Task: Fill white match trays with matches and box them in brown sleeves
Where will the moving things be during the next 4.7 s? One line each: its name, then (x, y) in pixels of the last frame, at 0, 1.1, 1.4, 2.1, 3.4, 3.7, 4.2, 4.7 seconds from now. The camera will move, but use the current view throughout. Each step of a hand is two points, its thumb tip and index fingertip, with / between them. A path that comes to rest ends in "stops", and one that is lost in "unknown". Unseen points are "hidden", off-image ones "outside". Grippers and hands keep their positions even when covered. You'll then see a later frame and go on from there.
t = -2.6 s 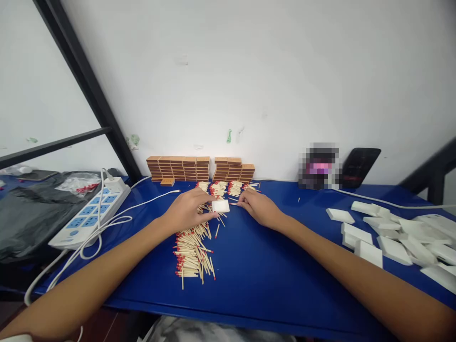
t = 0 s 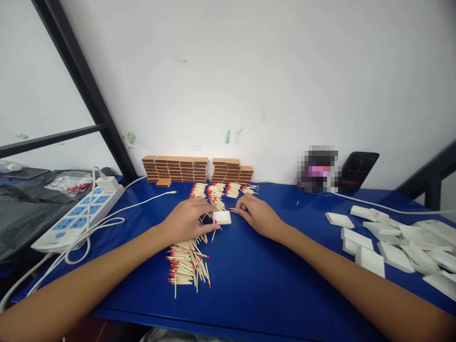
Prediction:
white match tray: (222, 218) (222, 218) (223, 218) (224, 220) (223, 219) (224, 220) (227, 225) (226, 226)
red-tipped match: (234, 210) (224, 220) hidden hidden hidden hidden hidden hidden
small bunch of matches: hidden hidden (246, 191) (247, 191) (246, 210) (235, 215) (227, 225) (227, 228)
left hand: (220, 227)/(222, 211) (222, 229)/(222, 213) (221, 229)/(223, 213) (221, 230)/(222, 215) (220, 229)/(220, 214) (222, 231)/(222, 216) (227, 236)/(226, 219) (227, 238)/(227, 222)
right hand: (237, 210)/(238, 211) (227, 219)/(227, 220) (253, 190)/(253, 193) (250, 194)/(252, 197) (247, 208)/(251, 212) (239, 212)/(241, 216) (231, 222)/(233, 223) (232, 225)/(232, 226)

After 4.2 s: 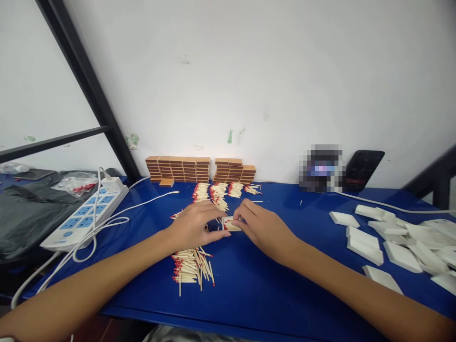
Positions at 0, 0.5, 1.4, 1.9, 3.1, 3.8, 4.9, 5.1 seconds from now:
red-tipped match: (257, 201) (257, 201) (257, 201) (257, 201) (252, 201) (231, 222) hidden hidden
right hand: (235, 221)/(237, 222) (235, 225)/(236, 226) (254, 197)/(255, 200) (256, 193)/(257, 196) (256, 199)/(257, 201) (236, 219)/(236, 222) (254, 195)/(250, 196) (255, 197)/(253, 200)

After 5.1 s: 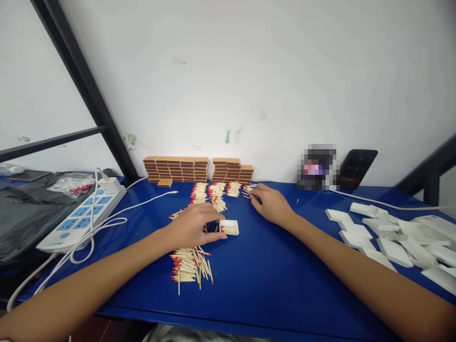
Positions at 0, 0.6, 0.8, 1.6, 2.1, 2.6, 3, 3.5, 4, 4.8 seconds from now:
red-tipped match: hidden (245, 200) (234, 209) hidden hidden hidden hidden hidden hidden hidden
red-tipped match: hidden hidden hidden hidden hidden (247, 193) (248, 195) (226, 221) hidden hidden
left hand: (227, 238)/(228, 223) (225, 231)/(224, 216) stops
right hand: (253, 196)/(251, 199) (250, 198)/(251, 201) (240, 208)/(242, 210) (256, 193)/(257, 194) (253, 193)/(256, 196) (252, 193)/(251, 195) (252, 193)/(253, 197) (232, 218)/(232, 220) (256, 187)/(256, 188) (254, 201)/(256, 204)

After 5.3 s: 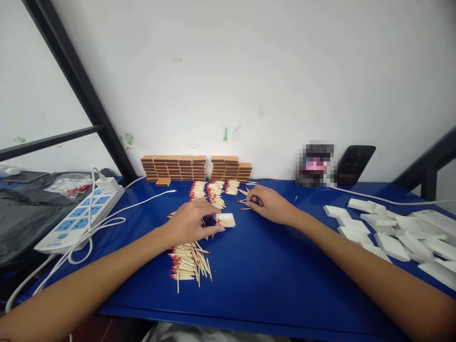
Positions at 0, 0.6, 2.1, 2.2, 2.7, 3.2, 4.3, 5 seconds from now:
small bunch of matches: (244, 202) (245, 210) (230, 221) (229, 224) (228, 225) (228, 226) hidden hidden
left hand: (223, 229)/(223, 215) (224, 230)/(223, 215) (227, 233)/(226, 220) stops
right hand: (249, 203)/(249, 205) (250, 207)/(250, 210) (235, 224)/(235, 223) (236, 225)/(236, 227) (235, 222)/(234, 226) (234, 225)/(233, 226) (254, 202)/(245, 201) (251, 202)/(246, 204)

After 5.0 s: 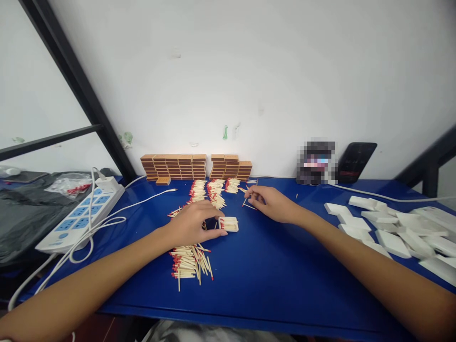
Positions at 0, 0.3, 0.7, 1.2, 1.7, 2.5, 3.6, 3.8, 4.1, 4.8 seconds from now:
small bunch of matches: (250, 205) (251, 207) (251, 208) (254, 209) (249, 205) (230, 220) hidden hidden hidden hidden
right hand: (251, 200)/(246, 202) (255, 201)/(245, 205) (253, 202)/(249, 203) (254, 210)/(256, 212) (252, 204)/(251, 203) (235, 219)/(234, 222) (259, 195)/(260, 198) (262, 195)/(263, 198) (262, 196)/(263, 200) (258, 197)/(260, 201)

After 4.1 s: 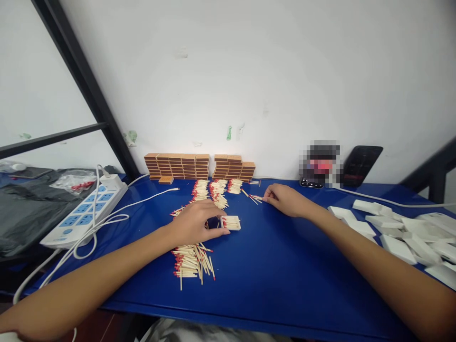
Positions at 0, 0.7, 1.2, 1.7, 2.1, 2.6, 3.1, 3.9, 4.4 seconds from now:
small bunch of matches: (257, 198) (256, 199) (250, 212) (247, 215) (248, 218) (245, 224) (232, 221) hidden hidden
right hand: (265, 197)/(266, 201) (261, 198)/(263, 202) (256, 211)/(261, 215) (253, 214)/(255, 217) (250, 215)/(254, 219) (248, 222)/(251, 226) (234, 221)/(233, 223) (259, 200)/(260, 204) (250, 204)/(254, 206)

